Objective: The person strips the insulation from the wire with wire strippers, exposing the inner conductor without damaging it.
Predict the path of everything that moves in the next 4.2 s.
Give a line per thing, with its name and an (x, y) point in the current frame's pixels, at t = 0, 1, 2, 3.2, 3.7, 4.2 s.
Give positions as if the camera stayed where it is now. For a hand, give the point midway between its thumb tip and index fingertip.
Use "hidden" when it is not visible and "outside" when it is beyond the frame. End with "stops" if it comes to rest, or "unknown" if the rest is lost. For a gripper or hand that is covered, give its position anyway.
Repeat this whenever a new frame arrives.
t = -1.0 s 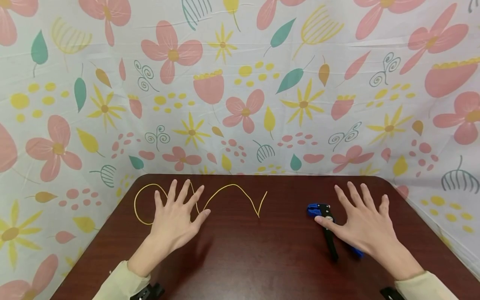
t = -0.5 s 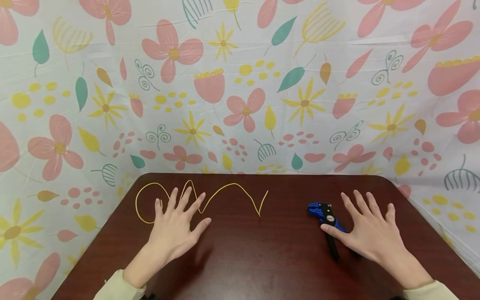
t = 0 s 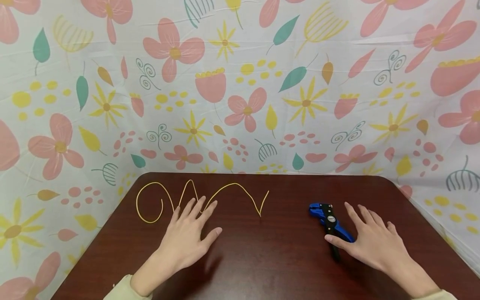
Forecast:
left hand: (227, 215) (244, 215) (265, 206) (273, 203) (274, 205) (274, 208)
right hand: (346, 220) (346, 228) (343, 235) (340, 237) stops

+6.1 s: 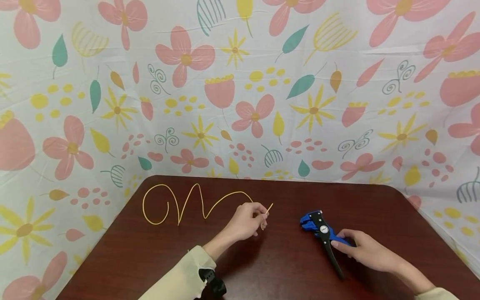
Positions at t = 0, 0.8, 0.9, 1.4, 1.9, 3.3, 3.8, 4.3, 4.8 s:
blue and black wire stripper: (325, 232) (323, 228) (324, 224) (323, 215) (315, 213) (306, 217) (304, 221) (304, 222) (301, 223)
left hand: (276, 217) (276, 217) (276, 217) (273, 215) (270, 212) (265, 212) stops
right hand: (342, 244) (339, 235) (340, 231) (340, 223) (326, 230) (307, 223) (302, 234) stops

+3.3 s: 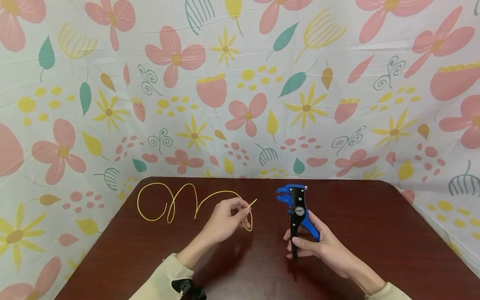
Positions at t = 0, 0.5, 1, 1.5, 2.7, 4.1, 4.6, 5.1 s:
curly yellow wire: (196, 211) (196, 211) (198, 211) (197, 211) (202, 207) (209, 203) (211, 202) (213, 201)
blue and black wire stripper: (300, 215) (298, 219) (298, 219) (295, 221) (290, 222) (289, 225) stops
right hand: (301, 221) (296, 232) (295, 230) (293, 233) (289, 239) (289, 242) stops

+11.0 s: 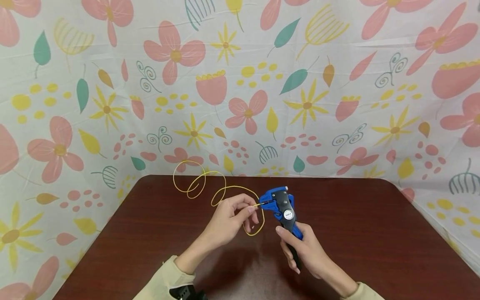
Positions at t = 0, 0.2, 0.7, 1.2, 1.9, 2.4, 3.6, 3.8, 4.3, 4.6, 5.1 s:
left hand: (264, 210) (263, 210) (263, 210) (263, 210) (260, 210) (259, 211) (260, 205) (261, 204) (261, 205) (257, 203) (254, 204)

